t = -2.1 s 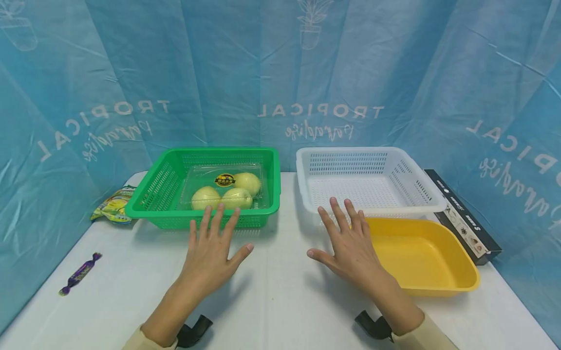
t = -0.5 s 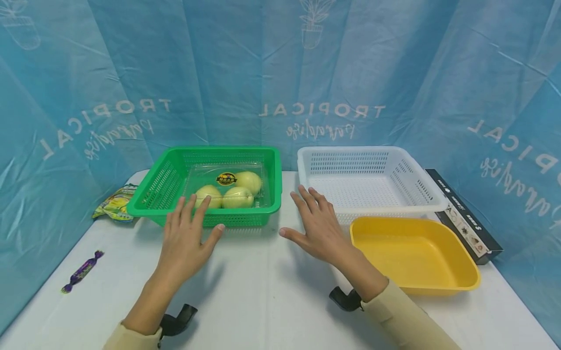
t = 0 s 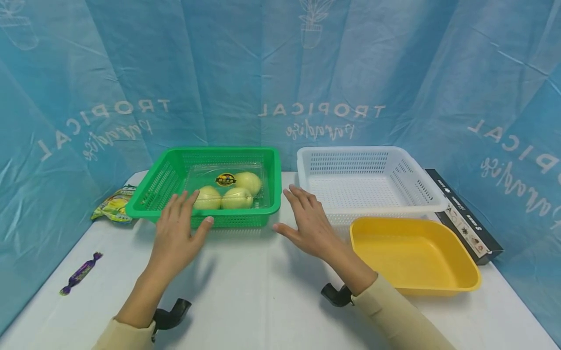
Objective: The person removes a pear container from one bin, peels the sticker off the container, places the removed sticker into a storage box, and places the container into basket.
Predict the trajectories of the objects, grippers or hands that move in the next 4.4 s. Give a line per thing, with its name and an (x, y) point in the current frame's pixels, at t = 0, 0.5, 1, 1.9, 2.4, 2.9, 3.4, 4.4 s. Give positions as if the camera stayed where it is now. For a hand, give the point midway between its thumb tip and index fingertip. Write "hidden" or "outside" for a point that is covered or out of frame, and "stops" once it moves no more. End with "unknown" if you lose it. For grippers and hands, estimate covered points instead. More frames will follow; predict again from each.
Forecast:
left hand: (200, 203) (189, 194) (185, 185) (183, 179) (186, 181) (187, 181) (190, 183) (194, 181)
right hand: (274, 206) (267, 203) (265, 199) stops

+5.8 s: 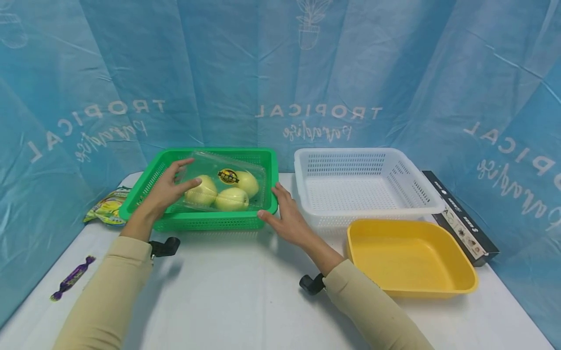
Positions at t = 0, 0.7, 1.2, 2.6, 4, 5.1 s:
clear plastic container of pears: (223, 186) (223, 184) (222, 185) (190, 168) (211, 271) (239, 285)
black and yellow sticker: (229, 177) (229, 176) (228, 177) (190, 153) (209, 254) (239, 270)
left hand: (192, 169) (192, 168) (188, 168) (130, 157) (140, 261) (185, 270)

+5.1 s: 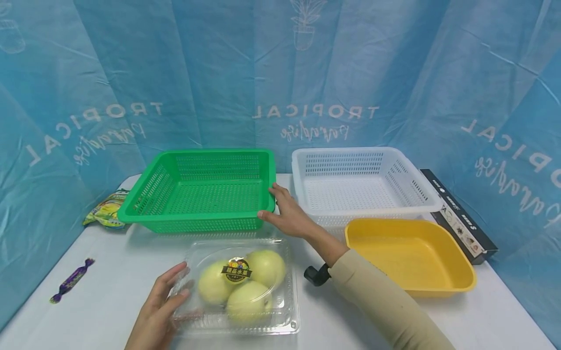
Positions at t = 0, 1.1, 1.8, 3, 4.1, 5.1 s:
clear plastic container of pears: (237, 286) (259, 279) stops
black and yellow sticker: (237, 270) (258, 265) stops
left hand: (183, 271) (212, 269) stops
right hand: (259, 199) (259, 199) (260, 199) (254, 241) (251, 264) (252, 266)

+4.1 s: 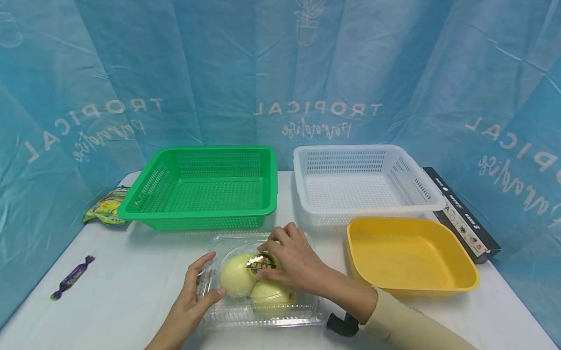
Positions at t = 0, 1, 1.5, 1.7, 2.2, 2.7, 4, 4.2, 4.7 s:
black and yellow sticker: (260, 264) (261, 264) (261, 265) (261, 268) (264, 260) (292, 238) (380, 239) (388, 240) (393, 245)
right hand: (252, 263) (253, 264) (254, 266) (255, 266) (260, 259) (285, 237) (373, 235) (380, 238) (384, 243)

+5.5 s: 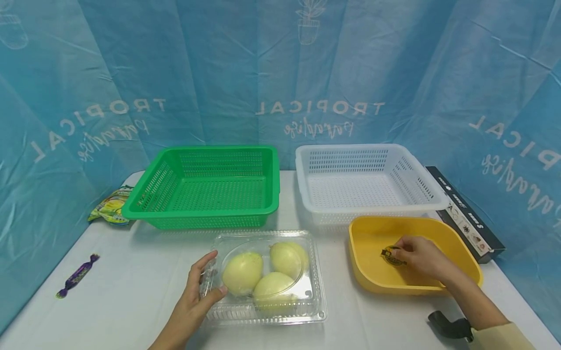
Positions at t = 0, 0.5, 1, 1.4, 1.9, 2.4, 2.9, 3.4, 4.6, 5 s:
right hand: (384, 253) (381, 253) (383, 246) (389, 235) (403, 222) (413, 199) (416, 186) stops

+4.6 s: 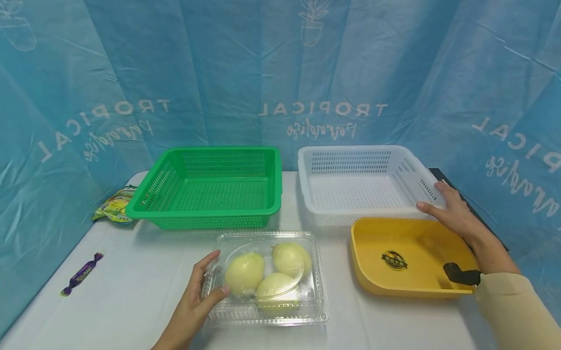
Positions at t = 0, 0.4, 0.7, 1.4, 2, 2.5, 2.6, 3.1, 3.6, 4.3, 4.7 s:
clear plastic container of pears: (266, 277) (267, 277) (268, 277) (259, 270) (278, 229) (312, 198) (317, 196) (331, 183) (346, 176) (351, 180) (352, 184)
left hand: (219, 266) (219, 267) (220, 266) (205, 253) (220, 212) (256, 181) (263, 178) (284, 166) (301, 155) (321, 155) (324, 160)

